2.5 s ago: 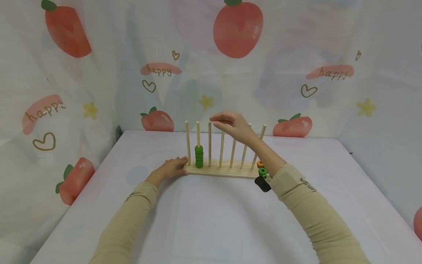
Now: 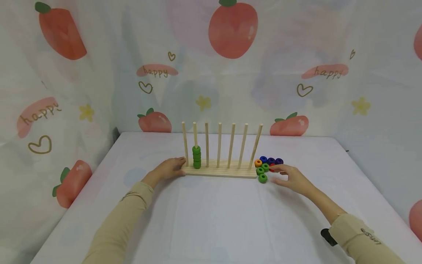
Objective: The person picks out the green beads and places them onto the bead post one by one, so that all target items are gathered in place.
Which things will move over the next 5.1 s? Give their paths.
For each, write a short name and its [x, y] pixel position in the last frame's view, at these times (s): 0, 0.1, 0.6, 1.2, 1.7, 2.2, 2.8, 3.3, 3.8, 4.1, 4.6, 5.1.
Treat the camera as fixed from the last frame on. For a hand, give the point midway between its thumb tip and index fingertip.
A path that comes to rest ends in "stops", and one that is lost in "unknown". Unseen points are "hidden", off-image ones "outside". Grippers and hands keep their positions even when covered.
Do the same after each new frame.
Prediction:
green wooden bead: [262, 178] [262, 178] [262, 178] [262, 178] [263, 179] [264, 179] [260, 173] [248, 168] [236, 159] [228, 152] [217, 143] [205, 132]
right hand: [278, 175] [277, 176] [273, 177] [271, 179] [270, 180] [271, 179] [268, 174] [255, 169] [242, 159] [236, 153] [225, 144] [213, 133]

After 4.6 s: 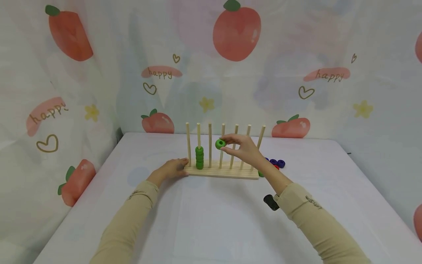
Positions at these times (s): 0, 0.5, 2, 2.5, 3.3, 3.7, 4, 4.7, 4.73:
green wooden bead: [220, 144] [209, 133] [199, 121] [199, 145] stops
right hand: [228, 145] [217, 133] [207, 122] [207, 121] [219, 122] [234, 123] [244, 125] [264, 142] [265, 143]

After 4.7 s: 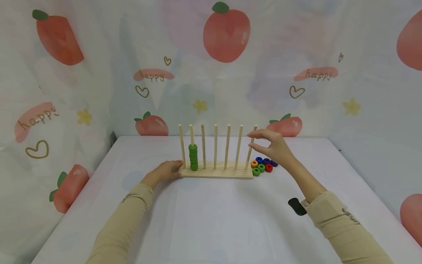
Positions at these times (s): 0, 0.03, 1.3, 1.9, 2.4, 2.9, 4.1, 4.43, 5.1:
right hand: [256, 141] [257, 142] [268, 161] [268, 165] [268, 166] [268, 167] [269, 167] [268, 164] [266, 161]

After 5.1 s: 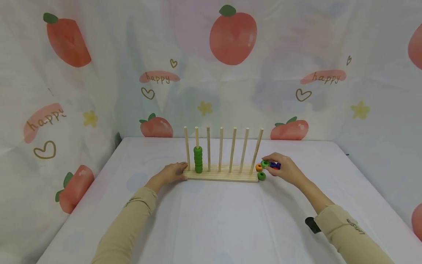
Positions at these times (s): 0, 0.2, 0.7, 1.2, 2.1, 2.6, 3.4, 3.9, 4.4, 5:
green wooden bead: [265, 164] [264, 163] [259, 163] [254, 162] [239, 153] [226, 146] [210, 134] [200, 128] [199, 126] [196, 128]
right hand: [271, 164] [270, 164] [266, 165] [261, 163] [246, 154] [233, 146] [217, 134] [208, 129] [206, 126] [203, 125]

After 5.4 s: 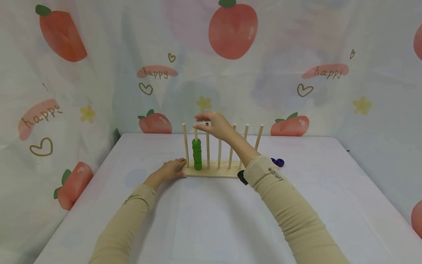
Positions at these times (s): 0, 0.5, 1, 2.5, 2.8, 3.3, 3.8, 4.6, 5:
right hand: [202, 122] [202, 122] [201, 122] [235, 136] [243, 142] [261, 153] [270, 163] [271, 170] [269, 173]

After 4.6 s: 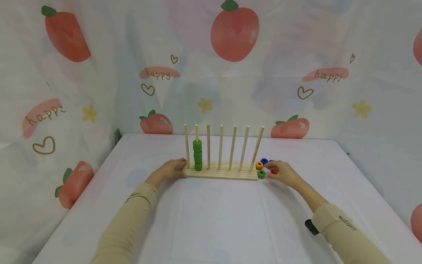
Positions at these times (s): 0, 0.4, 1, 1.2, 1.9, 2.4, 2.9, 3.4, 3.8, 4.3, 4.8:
green wooden bead: [261, 175] [261, 174] [261, 174] [261, 174] [263, 174] [261, 173] [254, 171] [243, 165] [233, 163] [219, 155] [209, 150]
right hand: [272, 171] [270, 174] [268, 175] [268, 174] [269, 174] [267, 174] [260, 172] [250, 165] [240, 163] [227, 156] [217, 151]

